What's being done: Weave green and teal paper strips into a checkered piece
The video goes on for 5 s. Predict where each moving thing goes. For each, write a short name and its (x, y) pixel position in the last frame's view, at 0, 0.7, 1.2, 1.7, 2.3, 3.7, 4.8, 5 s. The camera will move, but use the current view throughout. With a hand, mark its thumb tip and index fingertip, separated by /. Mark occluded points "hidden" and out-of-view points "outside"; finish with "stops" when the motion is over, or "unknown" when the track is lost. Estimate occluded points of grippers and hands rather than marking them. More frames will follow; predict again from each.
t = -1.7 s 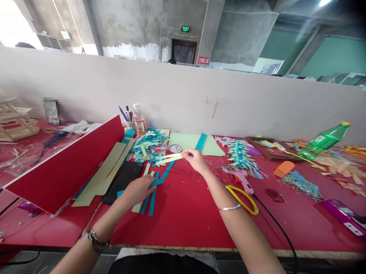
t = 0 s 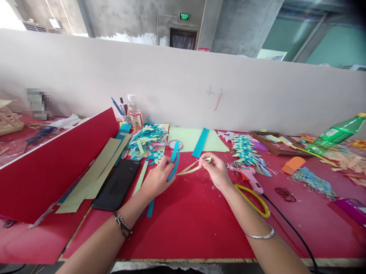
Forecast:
folded pale green paper strip: (194, 167) (198, 165) (197, 162) (190, 166) (188, 178) (176, 177) (179, 164) (177, 164)
folded teal paper strip: (174, 160) (179, 169) (183, 167) (184, 168) (181, 166) (183, 174) (188, 172) (190, 173)
left hand: (173, 172)/(173, 172) (174, 171)/(178, 170) (172, 168)/(175, 166) (173, 169)/(175, 168) (178, 172)/(180, 169) (176, 167)/(178, 169) (178, 166)/(176, 178) (177, 165)/(176, 176)
right hand: (201, 159)/(200, 161) (208, 153)/(204, 155) (211, 153)/(206, 155) (204, 158)/(200, 159) (188, 172)/(185, 172) (182, 178)/(179, 170) (188, 168)/(186, 176) (189, 167)/(186, 176)

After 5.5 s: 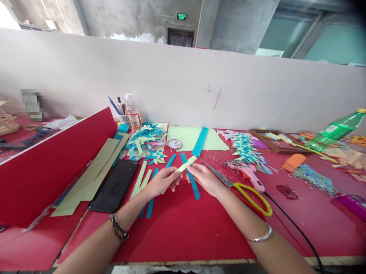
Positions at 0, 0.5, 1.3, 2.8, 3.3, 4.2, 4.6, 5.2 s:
folded pale green paper strip: (182, 168) (179, 166) (164, 190) (154, 203) (156, 195) (127, 185) (127, 182) (130, 185)
folded teal paper strip: (190, 177) (199, 167) (187, 169) (185, 179) (187, 177) (171, 160) (161, 152) (163, 152)
folded pale green paper strip: (145, 181) (145, 181) (145, 181) (145, 181) (145, 181) (145, 181) (147, 198) (144, 199)
folded teal paper strip: (150, 205) (150, 205) (150, 205) hidden hidden hidden (156, 192) (160, 185)
left hand: (182, 171)/(181, 180) (180, 168)/(178, 179) (179, 167)/(178, 176) (180, 170)/(178, 180) (177, 164)/(174, 177) (138, 151)/(142, 157) (129, 154)/(133, 155) (131, 155)/(134, 155)
right hand: (188, 167)/(185, 172) (196, 158)/(195, 163) (186, 170)/(186, 177) (182, 175)/(182, 181) (184, 176)/(184, 180) (149, 175)/(142, 176) (152, 175)/(152, 175) (148, 182)/(151, 174)

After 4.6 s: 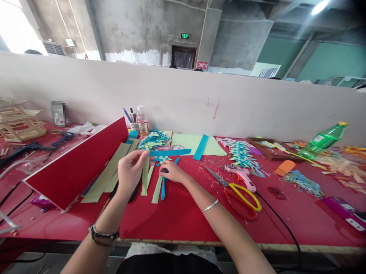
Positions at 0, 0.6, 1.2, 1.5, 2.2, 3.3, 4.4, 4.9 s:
folded pale green paper strip: (145, 174) (147, 177) (156, 171) (154, 157) (160, 146) (158, 149) (159, 151) (156, 153)
folded teal paper strip: (170, 153) (171, 153) (174, 149) (178, 134) (192, 144) (189, 141) (188, 142) (186, 144)
folded pale green paper strip: (157, 190) (155, 190) (189, 162) (202, 126) (207, 115) (188, 125) (185, 144) (187, 143)
folded teal paper strip: (164, 187) (167, 181) (171, 174) stops
left hand: (148, 153)/(149, 155) (148, 154)/(150, 154) (161, 148)/(160, 149) (163, 133)/(162, 134) (175, 132)/(173, 132) (173, 132)/(173, 132) (172, 133)/(171, 135) (175, 136)/(174, 138)
right hand: (160, 174)/(159, 174) (156, 180)/(159, 173) (190, 148)/(188, 147) (206, 122)/(205, 119) (211, 119)/(210, 109) (194, 126)/(189, 120) (193, 141)/(192, 139) (192, 139)/(190, 142)

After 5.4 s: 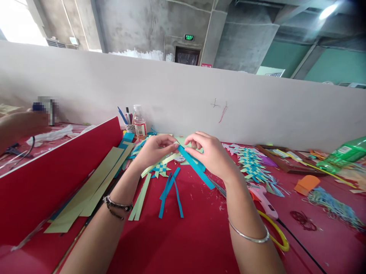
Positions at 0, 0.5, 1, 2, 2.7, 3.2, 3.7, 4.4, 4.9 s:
folded pale green paper strip: (150, 168) (151, 167) (153, 166) (163, 160) stops
folded teal paper strip: (195, 165) (195, 156) (195, 156) (190, 144) (188, 144) (193, 145) (192, 144) (191, 142) (192, 146)
folded pale green paper strip: (174, 155) (180, 150) (183, 161) (169, 156) (168, 157) (170, 157) (170, 158) (171, 160) (171, 161)
left hand: (180, 146)/(179, 147) (178, 142)/(177, 144) (179, 144)/(178, 145) (178, 138)/(179, 139) (177, 136)/(177, 136) (180, 139)/(180, 138) (182, 142)/(183, 138) (186, 148)/(182, 151) (183, 144)/(177, 153)
right hand: (186, 149)/(184, 148) (192, 147)/(185, 134) (192, 143)/(188, 146) (189, 136)/(182, 137) (187, 136)/(181, 143) (184, 138)/(184, 150) (185, 138)/(191, 154) (185, 142)/(193, 154) (186, 147)/(193, 154)

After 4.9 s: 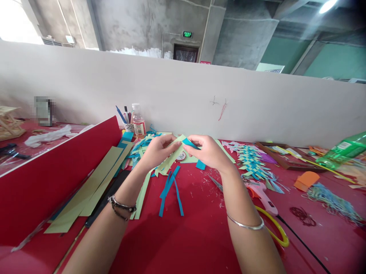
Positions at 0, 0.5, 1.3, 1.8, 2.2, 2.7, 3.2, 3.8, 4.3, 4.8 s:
folded pale green paper strip: (162, 161) (162, 162) (163, 162) (165, 164) (166, 164) (169, 155) (169, 156) (169, 153) (172, 155) (177, 159)
folded teal paper strip: (191, 144) (190, 143) (191, 144) (188, 145) (187, 148) (179, 130) (193, 128) (190, 130) (200, 131) (201, 128)
folded pale green paper strip: (170, 160) (170, 159) (173, 162) (173, 162) (174, 163) (177, 156) (177, 157) (176, 155) (180, 156) (188, 164)
left hand: (182, 142)/(176, 151) (181, 140)/(174, 150) (182, 144)/(176, 150) (181, 145)/(180, 150) (179, 142)/(174, 151) (171, 131)/(172, 138) (170, 132)/(172, 137) (172, 132)/(174, 139) (175, 132)/(173, 145) (176, 137)/(176, 144)
right hand: (185, 145)/(192, 153) (183, 145)/(186, 151) (184, 145)/(192, 154) (185, 146)/(190, 157) (185, 142)/(189, 151) (178, 138)/(178, 144) (174, 140)/(177, 151) (176, 137)/(174, 140) (182, 133)/(180, 140) (181, 134)/(179, 140)

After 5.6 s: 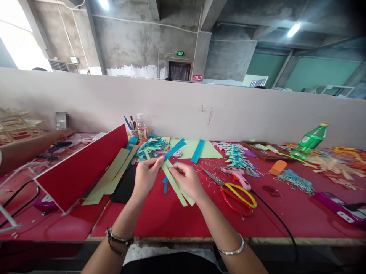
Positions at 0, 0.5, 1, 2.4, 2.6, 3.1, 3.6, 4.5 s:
folded pale green paper strip: (173, 183) (169, 188) (149, 183) (154, 194) (156, 195) (166, 199) (170, 201) (173, 205)
folded teal paper strip: (174, 149) (168, 157) (159, 156) (166, 164) (168, 164) (173, 170) (179, 170) (180, 174)
folded pale green paper strip: (182, 183) (177, 187) (158, 187) (164, 198) (166, 201) (176, 204) (180, 206) (183, 210)
folded pale green paper strip: hidden hidden hidden (180, 168) (184, 169) (188, 175) (192, 179) (195, 172)
left hand: (164, 158)/(160, 172) (160, 164)/(157, 177) (145, 167)/(145, 172) (150, 174)/(150, 179) (153, 174)/(152, 180) (163, 179)/(163, 186) (168, 180)/(166, 187) (169, 183)/(166, 189)
right hand: (170, 168)/(172, 176) (176, 181)/(180, 193) (171, 195)/(175, 206) (183, 164)/(183, 174) (188, 162)/(189, 173) (188, 162)/(188, 163) (187, 163)/(188, 168) (187, 164)/(187, 169)

